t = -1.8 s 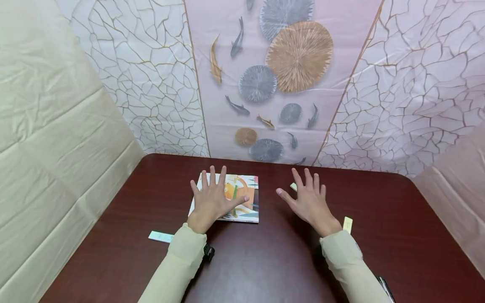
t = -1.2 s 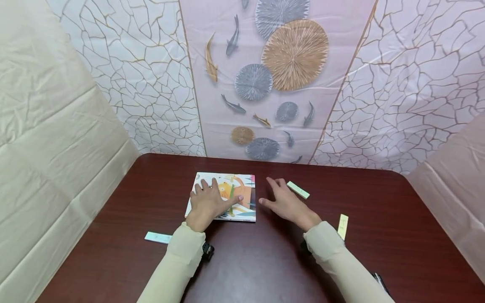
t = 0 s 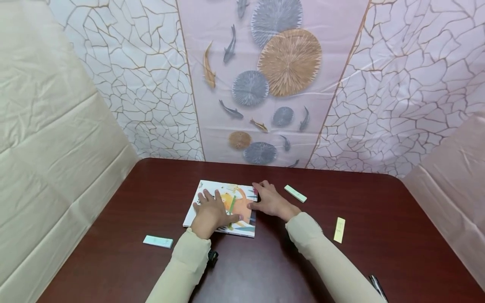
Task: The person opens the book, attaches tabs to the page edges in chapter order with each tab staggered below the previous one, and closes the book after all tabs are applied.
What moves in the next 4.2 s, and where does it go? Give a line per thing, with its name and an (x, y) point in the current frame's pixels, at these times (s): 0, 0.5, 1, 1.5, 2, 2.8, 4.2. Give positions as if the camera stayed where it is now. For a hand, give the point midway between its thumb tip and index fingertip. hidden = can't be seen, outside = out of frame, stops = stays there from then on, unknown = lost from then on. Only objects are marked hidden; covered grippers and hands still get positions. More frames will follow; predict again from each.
picture book with orange animal cover: (223, 207) (227, 213) (232, 214) (235, 212) (241, 214) (247, 219) (260, 229)
left hand: (233, 202) (237, 208) (240, 208) (231, 209) (237, 213) (243, 215) (255, 223)
right hand: (254, 193) (258, 205) (264, 212) (266, 217) (268, 228) (277, 214) (289, 218)

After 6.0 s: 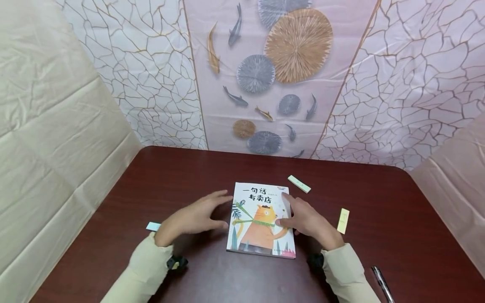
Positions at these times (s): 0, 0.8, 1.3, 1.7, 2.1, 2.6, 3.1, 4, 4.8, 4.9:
blue sticky tab pad: (158, 227) (162, 228) (163, 228) (165, 228) (180, 224) (201, 208) (211, 196) (215, 190) (217, 185) (219, 182)
left hand: (235, 210) (179, 229) (178, 230) (179, 230) (190, 224) (209, 208) (219, 195) (221, 189) (216, 190) (219, 187)

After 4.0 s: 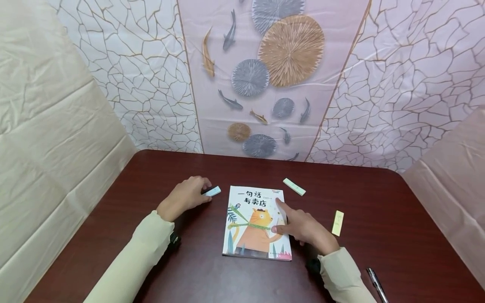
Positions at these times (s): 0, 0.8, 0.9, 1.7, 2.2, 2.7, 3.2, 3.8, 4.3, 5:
blue sticky tab pad: (211, 193) (213, 187) (215, 184) (232, 178) (237, 177) stops
left hand: (216, 192) (211, 193) (214, 190) (229, 177) (237, 178) (242, 208) (246, 214) (244, 216) stops
right hand: (278, 212) (278, 213) (278, 212) (278, 213) (279, 212) (279, 212) (278, 212) (277, 212) (278, 205) (250, 175)

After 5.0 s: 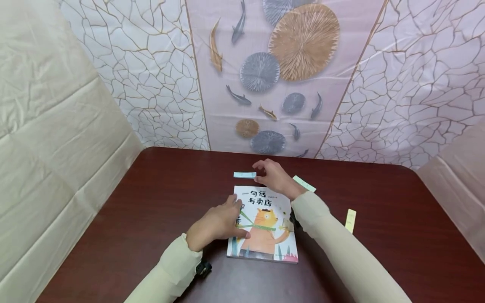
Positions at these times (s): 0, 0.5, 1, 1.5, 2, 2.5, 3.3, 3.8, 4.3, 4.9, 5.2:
blue sticky tab pad: (245, 175) (244, 175) (250, 178) (277, 181) (294, 186) (306, 196) (313, 208) stops
green sticky tab pad: (304, 183) (304, 183) (304, 183) (304, 183) (304, 183) (304, 183) (304, 183) (322, 192) (322, 192) (331, 200) (335, 208)
right hand: (259, 173) (255, 173) (261, 178) (289, 181) (306, 187) (316, 196) (327, 204) (329, 188) (325, 190) (334, 197) (338, 206)

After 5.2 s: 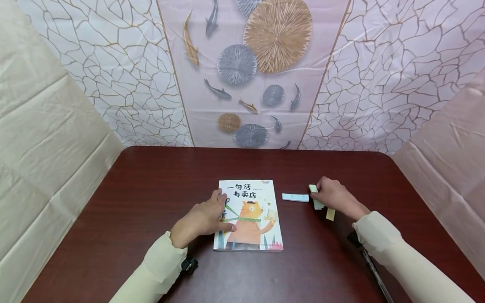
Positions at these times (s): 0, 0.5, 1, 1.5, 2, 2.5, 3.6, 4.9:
green sticky tab pad: (316, 197) (315, 200) (316, 201) (309, 209) (316, 220) (305, 213) (296, 206) (297, 206)
right hand: (319, 195) (320, 187) (318, 196) (320, 206) (318, 209) (305, 213) (302, 203) (330, 197)

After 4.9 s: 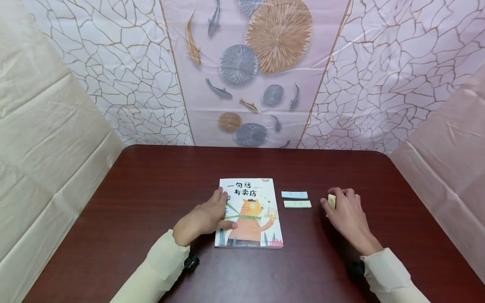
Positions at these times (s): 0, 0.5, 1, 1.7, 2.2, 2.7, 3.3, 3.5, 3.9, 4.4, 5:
yellow sticky tab pad: (331, 205) (331, 205) (331, 205) (321, 196) (315, 174) (298, 167) (297, 178) (298, 182) (297, 184) (296, 177) (292, 178)
right hand: (329, 195) (344, 207) (338, 205) (326, 200) (317, 175) (303, 167) (299, 178) (299, 182) (297, 184) (297, 176) (294, 176)

